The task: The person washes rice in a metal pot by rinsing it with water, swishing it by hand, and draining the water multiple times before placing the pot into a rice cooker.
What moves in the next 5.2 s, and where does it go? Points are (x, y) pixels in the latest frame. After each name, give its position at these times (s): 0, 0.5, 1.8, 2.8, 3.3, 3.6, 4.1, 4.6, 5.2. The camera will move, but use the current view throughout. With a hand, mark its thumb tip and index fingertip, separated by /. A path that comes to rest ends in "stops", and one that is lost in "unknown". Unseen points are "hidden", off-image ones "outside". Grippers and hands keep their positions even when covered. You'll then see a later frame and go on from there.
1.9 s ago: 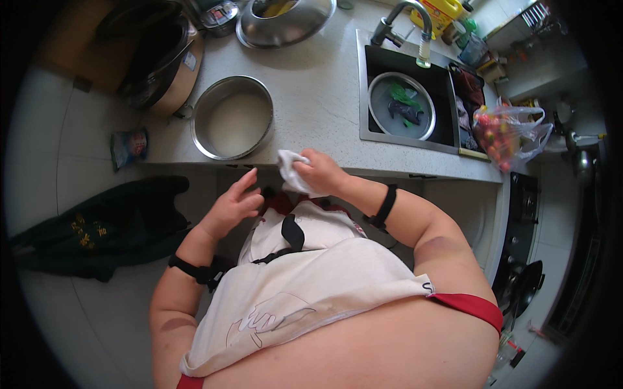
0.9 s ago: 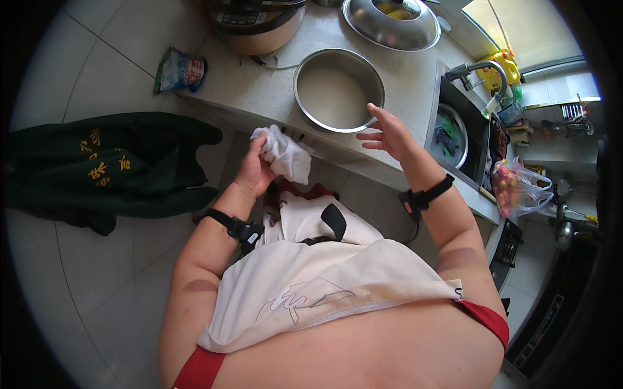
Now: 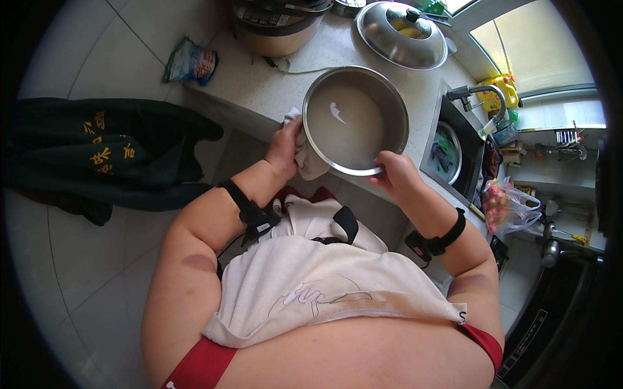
metal inner pot with rice: (354, 121) (368, 146) (399, 121) (367, 166) (357, 147) (357, 134) (374, 124) (380, 134) (397, 122)
white cloth: (306, 156) (300, 129) (351, 170) (344, 84) (317, 165) (303, 206) (301, 166) (318, 94) (358, 65)
left hand: (299, 116)/(312, 119) (331, 77)/(351, 90) (339, 125)/(368, 133) (341, 85)/(356, 97) (328, 138)/(347, 151) (335, 139)/(355, 154) (305, 118)/(335, 128) (329, 71)/(344, 75) (352, 60)/(375, 70)
right hand: (378, 153)/(373, 159) (404, 188)/(394, 193) (410, 170)/(400, 169) (398, 213)/(388, 218) (385, 198)/(369, 199) (382, 181)/(367, 181) (390, 168)/(377, 170) (401, 181)/(392, 183) (419, 166)/(410, 171)

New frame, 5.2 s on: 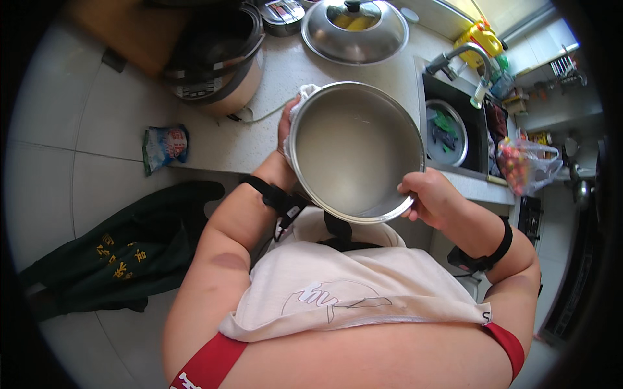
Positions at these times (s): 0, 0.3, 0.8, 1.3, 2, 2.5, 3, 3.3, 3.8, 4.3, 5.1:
metal inner pot with rice: (356, 152) (353, 138) (321, 102) (368, 100) (360, 75) (231, 14) (208, 24) (217, 31) (221, 40) (218, 40) (206, 33)
white cloth: (304, 94) (303, 123) (301, 173) (264, 128) (298, 131) stops
left hand: (295, 93)/(322, 93) (331, 109)/(358, 107) (312, 99)/(340, 97) (259, 96)/(289, 104) (256, 58)/(263, 47) (177, 21)/(187, 19) (167, 38)/(175, 37) (182, 48)/(181, 49) (187, 62)/(185, 64) (185, 60)/(185, 63) (203, 87)/(203, 72)
right hand: (401, 182)/(393, 189) (398, 168)/(392, 172) (362, 127)/(356, 128) (394, 135)/(393, 138) (401, 110)/(398, 115) (278, 21)/(276, 28) (242, 18)/(244, 24) (251, 18)/(260, 22) (255, 29)/(263, 27) (259, 38)/(263, 36) outside

